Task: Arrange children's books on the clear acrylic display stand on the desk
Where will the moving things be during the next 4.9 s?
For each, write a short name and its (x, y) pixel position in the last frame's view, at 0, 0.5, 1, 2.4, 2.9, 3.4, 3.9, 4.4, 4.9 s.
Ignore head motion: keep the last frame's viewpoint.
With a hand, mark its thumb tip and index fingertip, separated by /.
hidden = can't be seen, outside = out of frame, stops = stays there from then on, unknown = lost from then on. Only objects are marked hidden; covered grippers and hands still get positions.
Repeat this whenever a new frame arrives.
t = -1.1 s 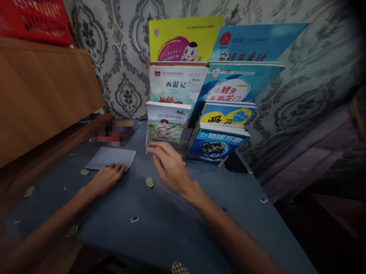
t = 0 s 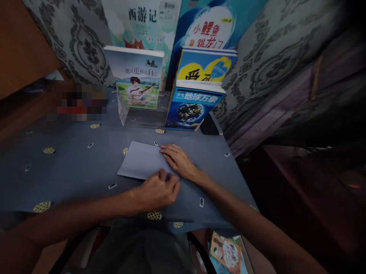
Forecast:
gray notebook: (146, 162) (174, 170) (175, 169) (174, 171) stops
left hand: (171, 185)/(173, 181) (198, 192)/(200, 188) (154, 151)/(161, 148) (153, 154)/(157, 152) (144, 145)/(152, 145) (145, 147)/(154, 144) (145, 148)/(154, 146) (147, 148)/(155, 146) (152, 153)/(155, 153)
right hand: (165, 155)/(159, 152) (185, 151)/(177, 150) (159, 168)/(152, 166) (194, 164)/(189, 153) (152, 169)/(144, 166) (156, 158)/(149, 154) (149, 196)/(143, 192) (153, 171)/(147, 166) (164, 158)/(162, 153)

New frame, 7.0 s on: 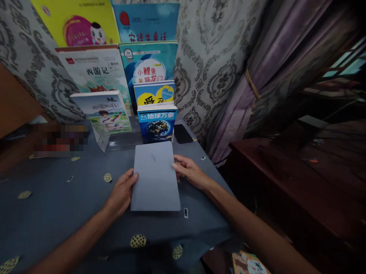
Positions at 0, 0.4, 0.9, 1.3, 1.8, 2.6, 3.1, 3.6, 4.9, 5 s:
gray notebook: (155, 176) (155, 183) (156, 183) (156, 183) (154, 182) (150, 183) (139, 172) (138, 172) (131, 174) (130, 174)
right hand: (172, 163)/(165, 160) (166, 167)/(164, 160) (132, 175)/(130, 161) (159, 160)/(154, 153) (161, 157)/(155, 153) (163, 153)/(157, 151) (163, 151)/(156, 154) (163, 153)/(157, 158) (149, 167)/(145, 162) (147, 166)/(143, 159)

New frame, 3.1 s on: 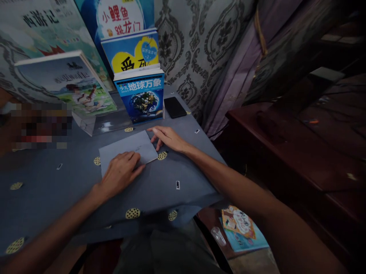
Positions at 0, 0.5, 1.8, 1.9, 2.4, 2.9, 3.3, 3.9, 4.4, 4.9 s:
gray notebook: (128, 153) (127, 152) (121, 156) (120, 156) (119, 155) (119, 157) (121, 159) (122, 159) (118, 157) (96, 144)
left hand: (144, 164)/(140, 165) (148, 159)/(146, 157) (128, 186)/(130, 162) (127, 185)/(130, 163) (130, 176)/(133, 169) (126, 173)/(130, 166) (114, 158)/(111, 147) (110, 153)/(109, 142) (103, 143)/(106, 141) (57, 123)/(84, 127)
right hand: (152, 128)/(146, 132) (150, 129)/(146, 137) (140, 147)/(136, 142) (138, 146)/(133, 139) (138, 148)/(132, 144) (136, 177)/(131, 150) (135, 179)/(130, 150) (125, 145)/(128, 133) (125, 143)/(128, 129) (104, 131)/(111, 135)

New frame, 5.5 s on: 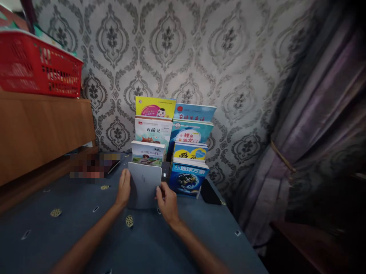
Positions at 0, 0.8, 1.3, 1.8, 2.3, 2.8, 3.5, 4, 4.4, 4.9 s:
gray notebook: (144, 186) (144, 152) (145, 151) (146, 159) stops
left hand: (128, 170)/(131, 173) (130, 142)/(132, 143) (132, 141)/(134, 142) (133, 149)/(135, 149) (138, 151)/(135, 146) (137, 152)/(134, 150) (135, 152)/(133, 150) (135, 152)/(133, 152) (133, 154)/(132, 152) (109, 173)/(103, 165)
right hand: (157, 187)/(156, 193) (156, 154)/(155, 155) (156, 156)/(156, 153) (155, 165)/(157, 156) (154, 167)/(158, 158) (155, 168)/(158, 159) (155, 170)/(157, 161) (155, 171)/(157, 160) (154, 174)/(156, 163) (147, 218)/(142, 205)

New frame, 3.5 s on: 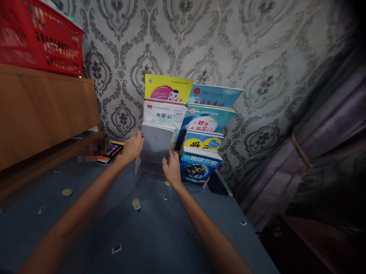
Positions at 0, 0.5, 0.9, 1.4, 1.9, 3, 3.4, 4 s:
black book with red trim and colorful pictures: (100, 153) (100, 153) (100, 153) (104, 152) (102, 158) (159, 220) (162, 222) (164, 234)
left hand: (143, 138)/(141, 137) (142, 138)/(140, 138) (141, 141)/(140, 139) (116, 158)/(110, 150) (111, 166)/(110, 162) (157, 228)/(154, 229) (144, 203)/(146, 201) (153, 203)/(151, 202)
right hand: (164, 158)/(166, 149) (164, 159)/(166, 148) (163, 162)/(164, 151) (155, 203)/(150, 191) (154, 204)/(147, 198) (152, 210)/(142, 205) (155, 214)/(152, 199) (179, 247)/(178, 229)

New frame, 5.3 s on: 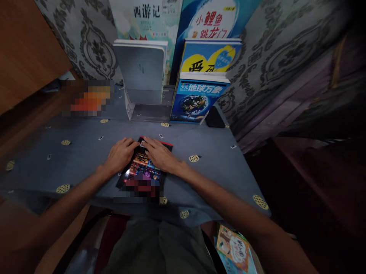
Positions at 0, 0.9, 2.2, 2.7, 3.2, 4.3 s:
black book with red trim and colorful pictures: (145, 167) (150, 164) (153, 151) (153, 151) (152, 151) (141, 152)
left hand: (133, 147)/(140, 146) (149, 176)/(153, 161) (160, 172)/(161, 166) (159, 171)/(162, 167) (160, 175)/(162, 166) (160, 159)/(156, 153)
right hand: (146, 151)/(139, 143) (168, 160)/(163, 150) (170, 159)/(166, 158) (172, 165)/(168, 165) (168, 178)/(167, 180) (171, 140)/(166, 145)

